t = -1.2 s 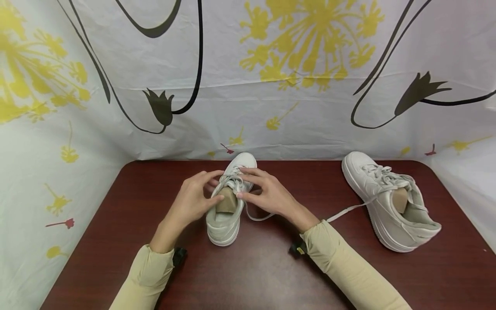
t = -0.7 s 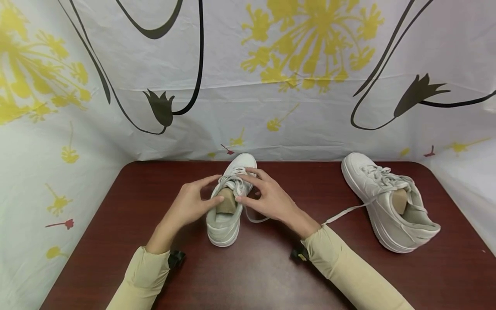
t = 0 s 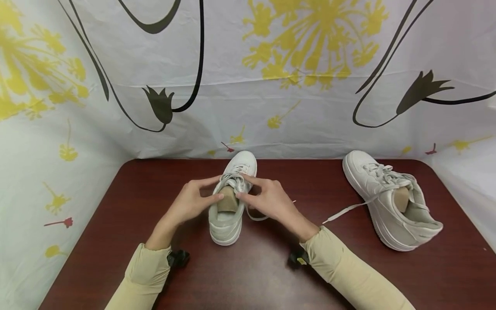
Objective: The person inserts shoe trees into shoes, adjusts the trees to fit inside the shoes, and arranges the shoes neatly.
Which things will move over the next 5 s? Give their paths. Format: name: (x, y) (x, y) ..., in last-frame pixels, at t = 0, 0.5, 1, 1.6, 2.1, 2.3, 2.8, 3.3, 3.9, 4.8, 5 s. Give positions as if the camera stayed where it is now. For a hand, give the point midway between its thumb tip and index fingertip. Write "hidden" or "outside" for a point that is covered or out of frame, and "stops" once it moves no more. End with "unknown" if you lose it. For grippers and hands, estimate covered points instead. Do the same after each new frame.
white sneaker with cardboard shoe tree: (231, 197) (233, 197) (238, 191) (250, 189) (260, 187) (265, 187) (274, 186) (288, 186) (298, 188) (319, 192) (323, 192)
left hand: (229, 186) (230, 187) (233, 184) (245, 180) (257, 179) (262, 179) (272, 178) (286, 179) (297, 181) (318, 184) (322, 184)
right hand: (243, 184) (246, 182) (250, 179) (263, 177) (274, 175) (280, 175) (291, 175) (304, 174) (316, 174) (337, 177) (341, 177)

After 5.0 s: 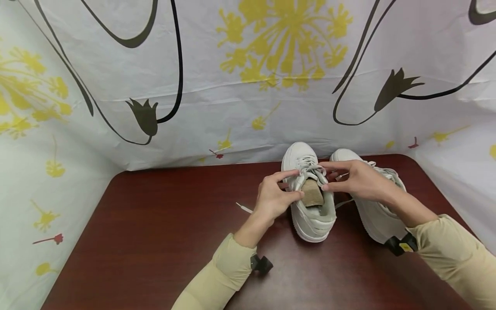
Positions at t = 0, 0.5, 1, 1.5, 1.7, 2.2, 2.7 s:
white sneaker with cardboard shoe tree: (308, 191) (315, 190) (322, 190) (328, 193) (331, 195) (334, 196) hidden
left hand: (307, 183) (313, 182) (320, 182) (326, 183) (330, 185) (332, 186) unknown
right hand: (324, 176) (331, 174) (337, 175) (342, 176) (346, 178) (348, 179) unknown

